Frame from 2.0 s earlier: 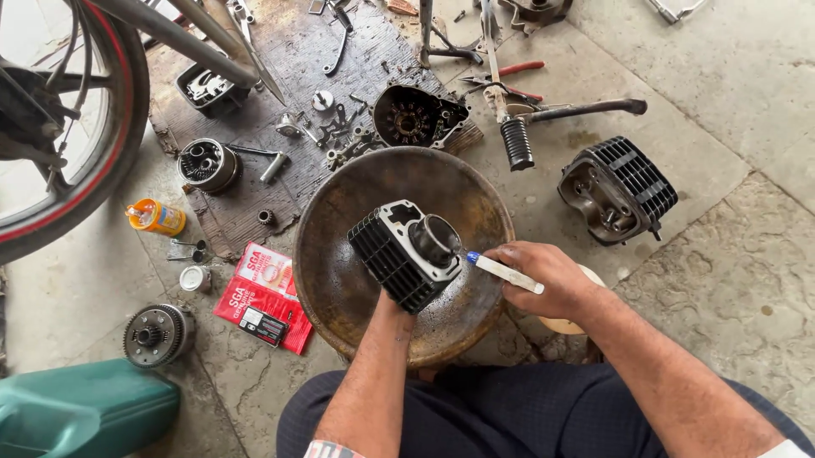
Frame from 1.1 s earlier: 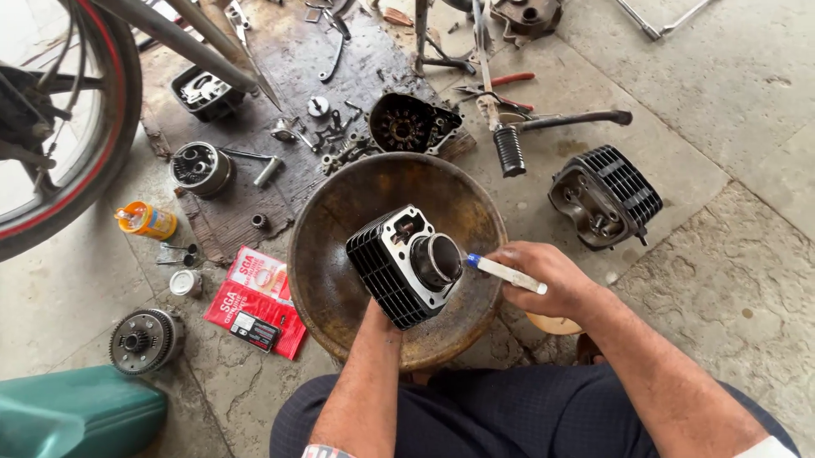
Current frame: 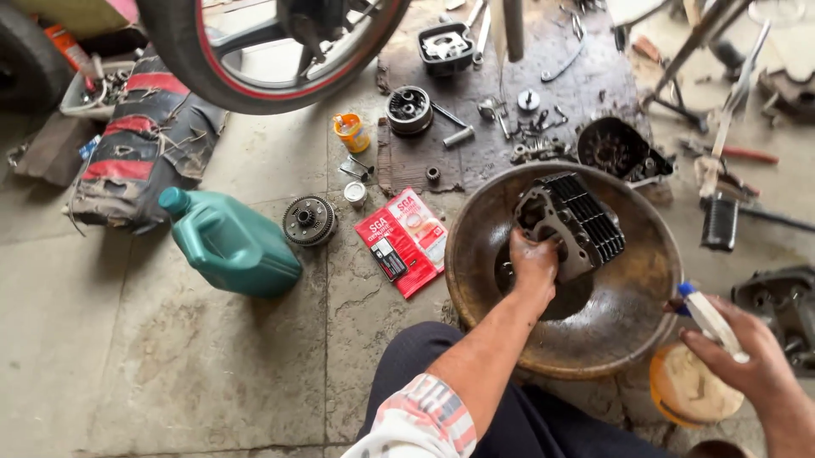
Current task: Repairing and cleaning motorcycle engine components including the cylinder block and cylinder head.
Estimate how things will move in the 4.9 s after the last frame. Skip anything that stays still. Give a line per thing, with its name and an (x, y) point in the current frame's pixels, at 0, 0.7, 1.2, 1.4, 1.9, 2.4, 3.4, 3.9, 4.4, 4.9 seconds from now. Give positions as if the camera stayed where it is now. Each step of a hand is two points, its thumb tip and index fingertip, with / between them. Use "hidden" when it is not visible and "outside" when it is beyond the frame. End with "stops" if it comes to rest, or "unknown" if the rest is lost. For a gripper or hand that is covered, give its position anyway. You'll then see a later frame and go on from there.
black finned cylinder block: (569, 225) (382, 133) (390, 155) (389, 160) (384, 151) stops
spray bottle with blue nozzle: (719, 331) (750, 338) (781, 346) (785, 341) (772, 340) (753, 350) (785, 366) (763, 342) (742, 324) (755, 334)
silver rocker arm assembly: (540, 150) (540, 150) (540, 150) (540, 150) (540, 150) (540, 150) (540, 150) (539, 143) (564, 188) (608, 271)
left hand: (552, 241)/(536, 224) (376, 143)/(346, 131) (383, 162)/(362, 163) (385, 163)/(367, 167) (409, 236)/(400, 243) (463, 272)/(455, 249) (506, 184)/(494, 140) (521, 167)/(508, 141) unknown
right hand: (689, 339)/(691, 304) (708, 338)/(708, 315) (733, 343)/(729, 317) (737, 335)/(729, 310) (750, 327)/(769, 304) (728, 343)/(747, 334) (762, 389)/(801, 388) (732, 355)/(775, 335) (715, 309)/(753, 274) (718, 318)/(744, 280)

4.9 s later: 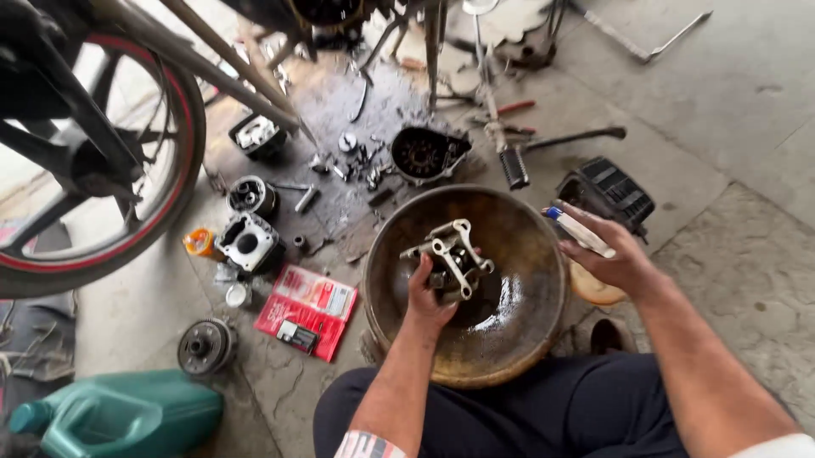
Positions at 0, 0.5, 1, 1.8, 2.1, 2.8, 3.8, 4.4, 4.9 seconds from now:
spray bottle with blue nozzle: (588, 242) (567, 284) (557, 279) (559, 278) (568, 280) (557, 280) (555, 273) (561, 276) (585, 275)
silver rocker arm assembly: (450, 260) (473, 255) (481, 259) (496, 265) (499, 265) (500, 263) (498, 260) (509, 267) (505, 265)
left hand: (424, 253)/(455, 236) (459, 266)/(476, 251) (467, 265)/(486, 254) (513, 297)/(486, 228) (512, 294)/(481, 223) (512, 292)/(485, 222) (500, 284)/(481, 226) (514, 301)/(487, 228) (529, 269)/(484, 245)
right hand: (562, 243)/(562, 207) (554, 291)/(529, 258) (551, 289)/(525, 255) (552, 285)/(532, 249) (548, 285)/(533, 252) (539, 289)/(523, 254) (540, 277)/(532, 243) (544, 282)/(531, 258) (558, 285)/(548, 251)

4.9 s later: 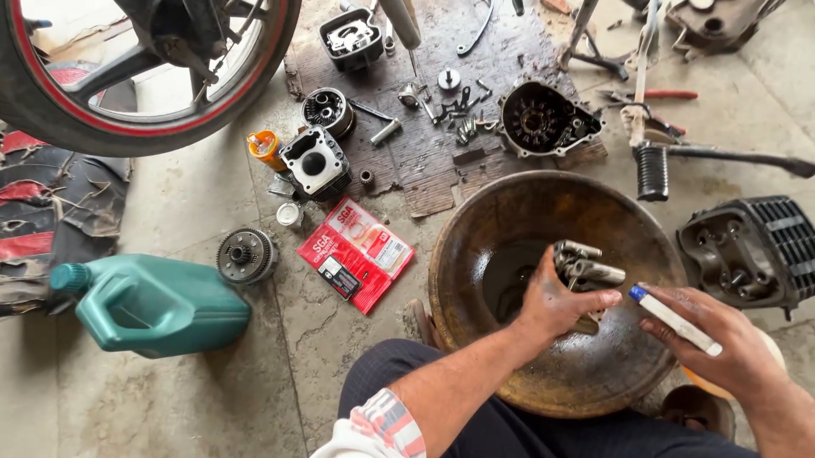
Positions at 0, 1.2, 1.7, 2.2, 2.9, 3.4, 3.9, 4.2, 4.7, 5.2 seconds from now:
spray bottle with blue nozzle: (685, 328) (790, 313) (783, 319) (720, 329) (701, 328) (684, 332) (677, 341) (673, 336) stops
silver rocker arm assembly: (583, 280) (629, 262) (595, 261) (594, 274) (603, 288) (592, 294) (610, 293) stops
left hand: (618, 299)/(565, 248) (609, 269)/(586, 224) (610, 265)/(572, 242) (614, 274)/(576, 251) (624, 299)/(581, 265) (617, 306)/(582, 273) (635, 313)/(593, 275) (645, 319)/(596, 261) (638, 315)/(600, 267) (640, 315)/(593, 259)
right hand: (643, 326)/(646, 284) (737, 318)/(742, 283) (728, 321)/(737, 282) (682, 330)/(683, 283) (659, 325)/(664, 288) (647, 326)/(649, 292) (664, 345)/(647, 300) (658, 335)/(648, 299) stops

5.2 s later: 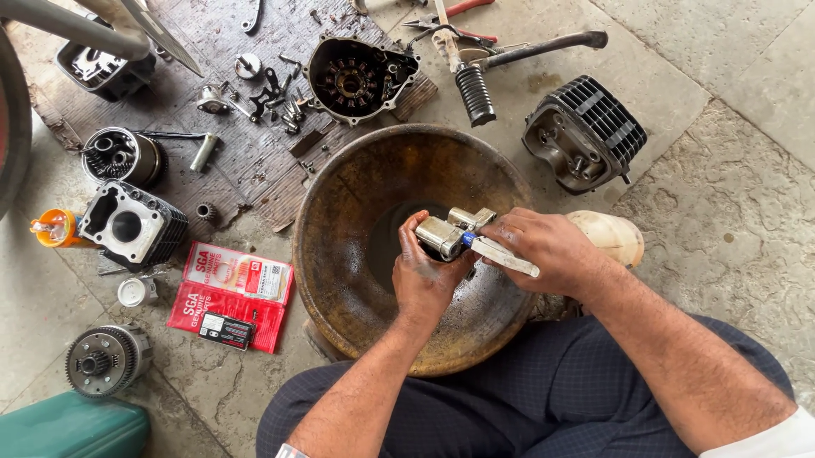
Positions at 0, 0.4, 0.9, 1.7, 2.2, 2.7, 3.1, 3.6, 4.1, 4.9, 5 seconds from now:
left hand: (480, 251)/(426, 214) (480, 251)/(426, 212) (484, 252)/(431, 211) (485, 254)/(435, 216) (486, 251)/(434, 218) (481, 253)/(432, 214) (482, 251)/(429, 210) (486, 253)/(413, 203) stops

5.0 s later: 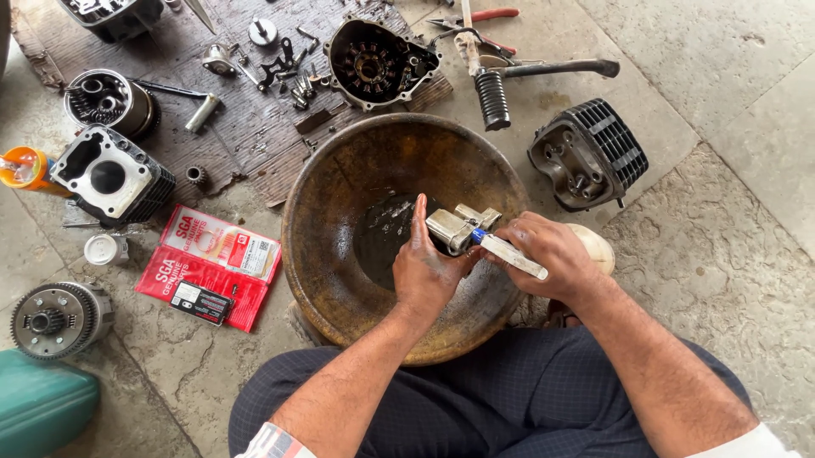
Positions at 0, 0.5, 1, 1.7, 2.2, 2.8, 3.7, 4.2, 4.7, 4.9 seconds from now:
silver rocker arm assembly: (458, 230) (443, 230) (437, 226) (428, 224) (428, 220) (413, 208) (421, 202) (429, 198) stops
left hand: (483, 253)/(417, 193) (461, 233)/(421, 195) (438, 215)/(415, 193) (408, 204)/(418, 193) (402, 200)/(428, 199) (388, 196)/(384, 191) (401, 193)/(411, 193) (420, 203)/(399, 187) (431, 208)/(396, 184) (428, 204)/(397, 185)

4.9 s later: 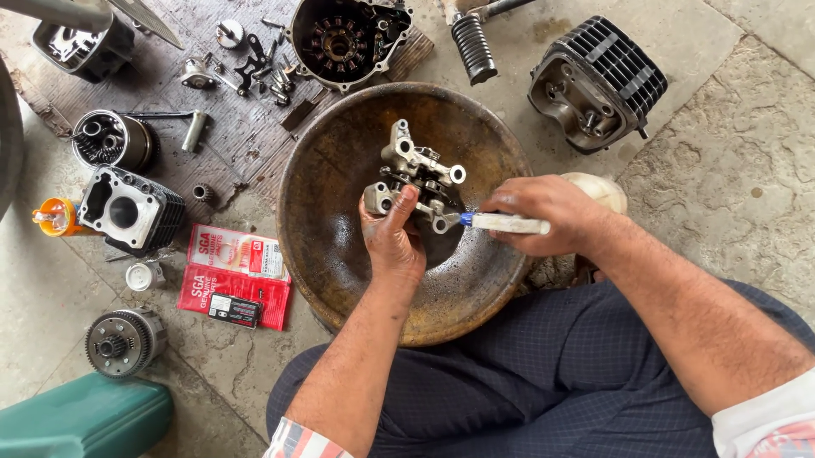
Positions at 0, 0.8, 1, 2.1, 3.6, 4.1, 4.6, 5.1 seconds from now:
spray bottle with blue nozzle: (517, 224) (522, 206) (528, 197) (507, 201) (503, 216) (499, 216) (515, 209) (511, 212)
silver rocker arm assembly: (415, 178) (411, 181) (412, 181) (426, 189) (422, 206) (416, 206) (407, 207) (415, 211)
left hand: (410, 191)/(383, 178) (387, 184)/(388, 181) (391, 187)/(386, 181) (444, 212)/(393, 183) (396, 210)/(410, 176) (390, 212)/(406, 177) (377, 206)/(399, 180) (383, 207)/(410, 180)
right hand: (494, 236)/(483, 211) (497, 219)/(484, 200) (502, 212)/(492, 195) (491, 207)/(491, 183) (495, 227)/(482, 194) (498, 228)/(483, 200) (500, 222)/(481, 186) (505, 225)/(483, 198)

